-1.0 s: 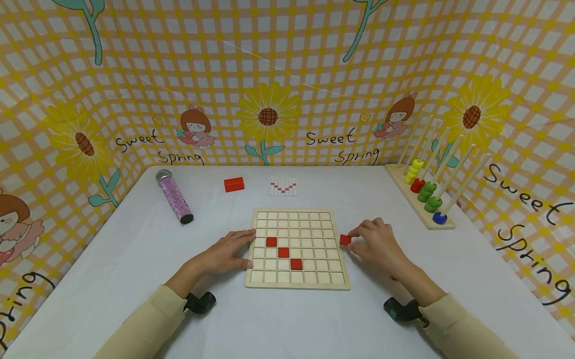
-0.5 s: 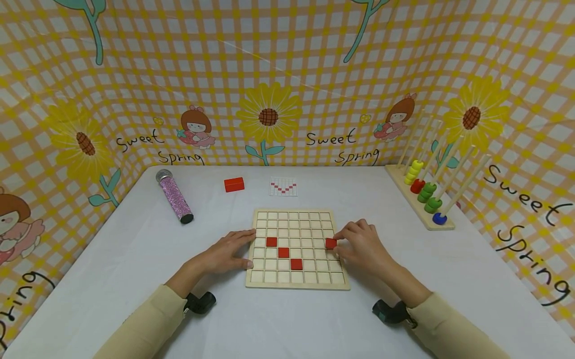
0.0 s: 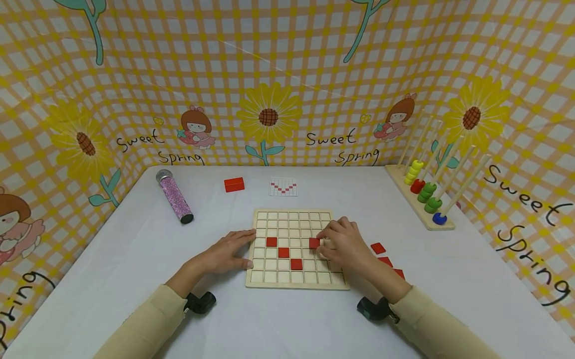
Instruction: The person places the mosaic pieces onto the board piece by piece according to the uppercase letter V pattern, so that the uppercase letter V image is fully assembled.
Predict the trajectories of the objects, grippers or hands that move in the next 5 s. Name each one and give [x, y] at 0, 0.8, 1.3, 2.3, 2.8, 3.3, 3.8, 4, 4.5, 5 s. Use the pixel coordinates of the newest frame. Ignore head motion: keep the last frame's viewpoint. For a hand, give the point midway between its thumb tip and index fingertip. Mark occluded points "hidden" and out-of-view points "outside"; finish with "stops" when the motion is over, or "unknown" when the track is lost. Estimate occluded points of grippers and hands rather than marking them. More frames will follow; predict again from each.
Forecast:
red square mosaic tile: [314, 243] [293, 242] [284, 242] [270, 241] [265, 236] [263, 231] stops
right hand: [333, 243] [312, 243] [304, 241] [289, 240] [285, 236] [283, 232] stops

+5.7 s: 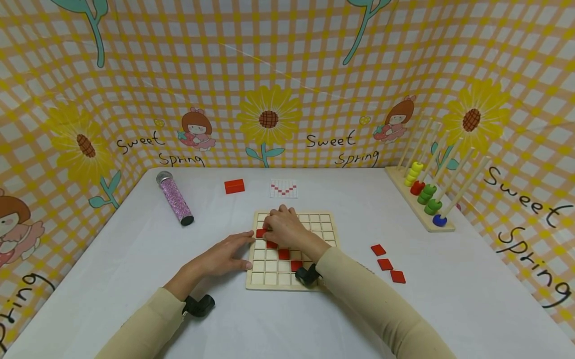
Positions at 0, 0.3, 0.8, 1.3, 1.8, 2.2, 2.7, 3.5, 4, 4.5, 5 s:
right hand: [280, 233] [280, 233] [283, 231] [298, 233] [314, 238] [330, 241] [352, 247] [377, 257] [391, 262] [402, 270] [408, 277]

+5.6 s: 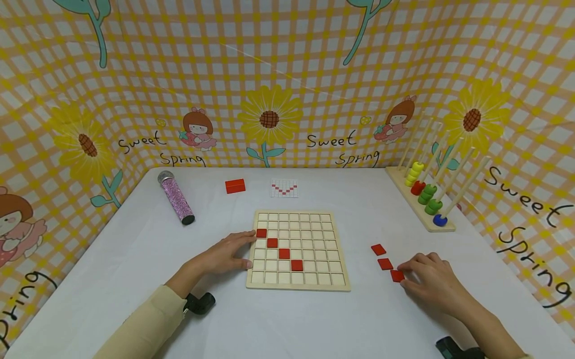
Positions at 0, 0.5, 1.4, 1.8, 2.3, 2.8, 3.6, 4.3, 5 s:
red square mosaic tile: [397, 275] [397, 276] [388, 272] [378, 268] [365, 263] [352, 257] [331, 255] [317, 254] [309, 254]
right hand: [411, 277] [412, 277] [404, 273] [395, 268] [382, 263] [369, 258] [348, 254] [334, 254] [326, 254]

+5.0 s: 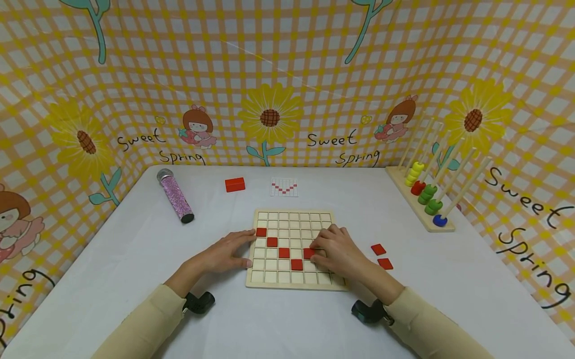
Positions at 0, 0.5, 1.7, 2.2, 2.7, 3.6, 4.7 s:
right hand: [325, 254] [324, 253] [330, 250] [343, 249] [360, 253] [387, 258] [397, 264]

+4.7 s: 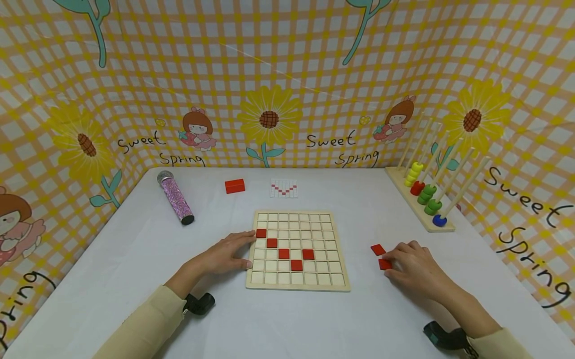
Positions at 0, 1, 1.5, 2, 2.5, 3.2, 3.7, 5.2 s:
red square mosaic tile: [385, 264] [385, 264] [383, 263] [377, 259] [365, 255] [346, 248] [335, 246] [319, 243]
right hand: [397, 265] [401, 265] [400, 263] [394, 260] [382, 255] [364, 249] [354, 246] [336, 244]

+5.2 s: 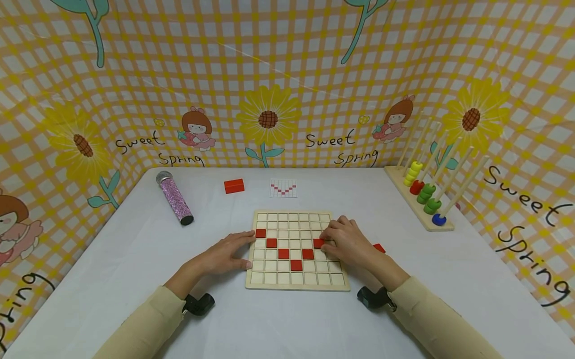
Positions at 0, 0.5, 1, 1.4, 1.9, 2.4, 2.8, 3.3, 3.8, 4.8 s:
right hand: [336, 244] [335, 243] [335, 243] [336, 243] [345, 243] [359, 245] [373, 248] [384, 250] [390, 250] [397, 252]

